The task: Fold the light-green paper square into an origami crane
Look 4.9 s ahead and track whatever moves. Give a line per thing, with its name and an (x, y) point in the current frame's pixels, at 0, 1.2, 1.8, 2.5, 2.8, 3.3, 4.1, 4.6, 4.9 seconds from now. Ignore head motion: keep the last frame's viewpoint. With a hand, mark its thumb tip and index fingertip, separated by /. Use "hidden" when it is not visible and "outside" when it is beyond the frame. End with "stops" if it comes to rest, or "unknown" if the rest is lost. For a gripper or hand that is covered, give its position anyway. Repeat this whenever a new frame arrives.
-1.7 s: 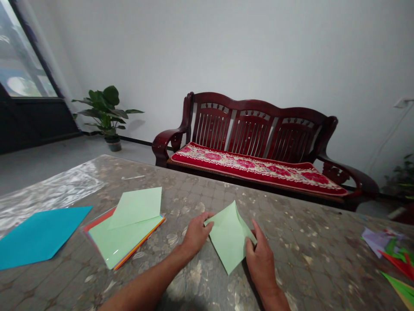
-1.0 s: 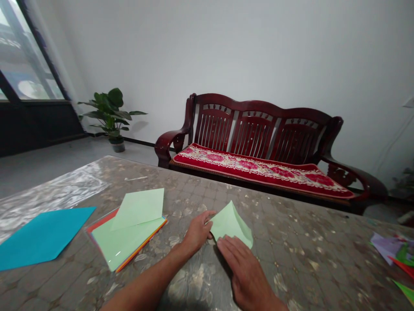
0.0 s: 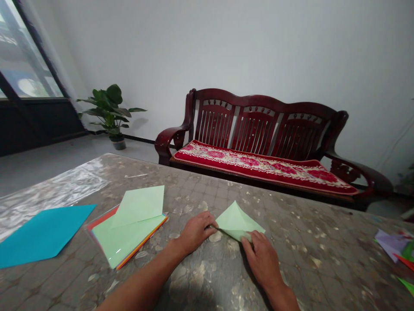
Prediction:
left hand: (215, 229)/(217, 231) (212, 228)/(213, 231) (211, 232)/(214, 229) (207, 226)/(211, 232) (207, 228)/(210, 232) (203, 226)/(206, 226) (205, 222)/(205, 224) (203, 225)/(205, 224) (199, 225)/(206, 224)
right hand: (244, 237)/(242, 241) (246, 236)/(247, 242) (245, 237)/(248, 244) (234, 243)/(236, 251) (237, 240)/(239, 248) (237, 241)/(240, 248) (241, 240)/(239, 237) (235, 245)/(220, 233) (234, 244)/(219, 231)

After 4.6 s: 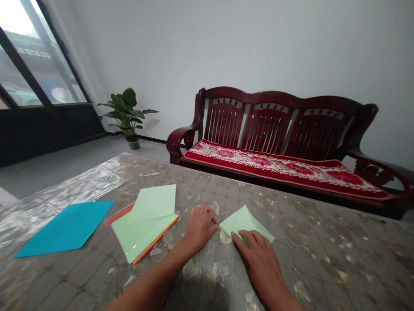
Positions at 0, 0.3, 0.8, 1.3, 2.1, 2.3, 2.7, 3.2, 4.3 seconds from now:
light-green origami paper: (246, 225) (245, 224) (245, 225) (246, 225) (245, 225) (245, 225) (246, 226) (247, 227) (244, 236)
left hand: (215, 225)/(217, 225) (210, 225)/(217, 225) (213, 227)/(218, 225) (218, 223)/(217, 227) (209, 218)/(214, 220) (207, 220)/(216, 221) (223, 238)/(229, 238) (219, 243)/(228, 236) (225, 233)/(229, 218)
right hand: (248, 249)/(233, 235) (247, 247)/(231, 233) (243, 246)/(228, 233) (242, 246)/(228, 233) (242, 247)/(228, 232) (242, 247)/(228, 232) (241, 247)/(229, 234) (253, 251)/(239, 233) (260, 270)/(246, 262)

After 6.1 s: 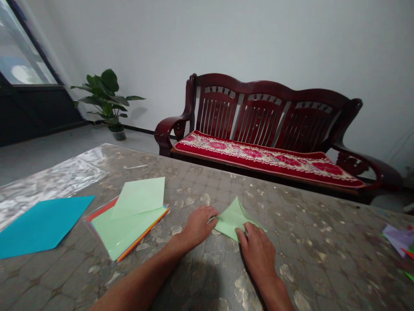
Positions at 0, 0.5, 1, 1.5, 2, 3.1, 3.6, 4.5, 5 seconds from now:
left hand: (216, 219)/(219, 221) (217, 219)/(217, 222) (215, 217)/(218, 213) (234, 265)/(235, 236) (233, 268)/(231, 233) (209, 221)/(206, 222) (216, 231)/(217, 230) (203, 242)/(221, 228) (198, 236)/(218, 225)
right hand: (240, 229)/(244, 235) (240, 229)/(244, 234) (240, 229)/(241, 227) (239, 229)/(240, 232) stops

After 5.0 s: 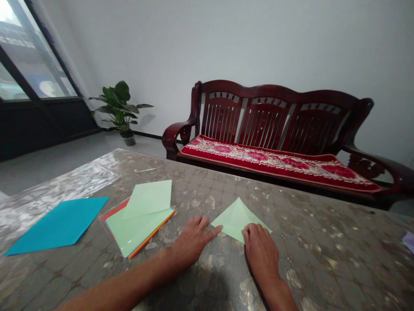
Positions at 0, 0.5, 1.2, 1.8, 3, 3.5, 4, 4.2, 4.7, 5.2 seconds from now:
light-green origami paper: (239, 219) (239, 219) (240, 219) (240, 219) (240, 218) (245, 222) (251, 244) (250, 246) (248, 251) (245, 252)
left hand: (203, 238)/(223, 228) (211, 224)/(213, 224) (213, 223)/(211, 226) (211, 222)/(211, 227) (229, 245)/(236, 236) (227, 240)/(236, 233) (231, 249)/(234, 245) (231, 244)/(231, 239) (236, 254)/(232, 233) (232, 251)/(230, 231)
right hand: (246, 231)/(247, 236) (246, 231)/(248, 236) (247, 231)/(248, 237) (247, 231)/(249, 236) (248, 231)/(249, 237) (255, 238)/(255, 244) unknown

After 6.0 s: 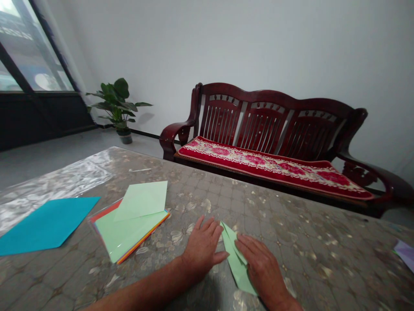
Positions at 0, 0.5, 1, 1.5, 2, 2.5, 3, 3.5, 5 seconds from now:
light-green origami paper: (238, 259) (238, 260) (237, 257) (236, 254) (237, 251) (237, 251) (237, 252) (238, 253) (241, 254)
left hand: (227, 256)/(223, 231) (219, 234)/(223, 229) (218, 233)/(223, 222) (222, 233)/(224, 221) (224, 234)/(226, 214) (226, 230)/(226, 214) (229, 227)/(225, 217) (227, 226)/(229, 212) (227, 224)/(230, 211)
right hand: (254, 256)/(235, 244) (252, 254)/(235, 244) (250, 253)/(235, 242) (249, 250)/(234, 241) (250, 251)/(234, 235) (249, 247)/(234, 237) (248, 247)/(234, 237) (247, 247)/(234, 239) (256, 250)/(240, 236)

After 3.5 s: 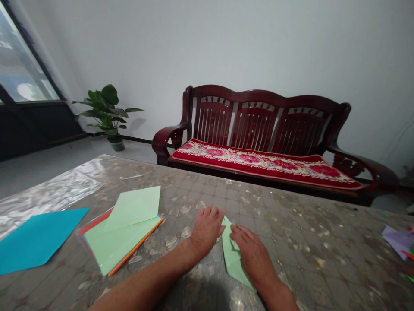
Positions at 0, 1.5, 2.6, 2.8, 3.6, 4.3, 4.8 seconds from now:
light-green origami paper: (234, 252) (237, 253) (241, 252) (240, 253) (238, 254) (244, 253) (261, 239)
left hand: (223, 227)/(224, 212) (222, 225)/(225, 212) (226, 233)/(225, 211) (226, 233)/(227, 214) (233, 247)/(237, 224) (239, 252)/(236, 224) (215, 229)/(225, 229)
right hand: (243, 245)/(230, 239) (251, 248)/(235, 236) (249, 239)/(239, 232) (251, 243)/(238, 236) (250, 249)/(240, 247) (260, 253)/(250, 249) (238, 240)/(235, 236)

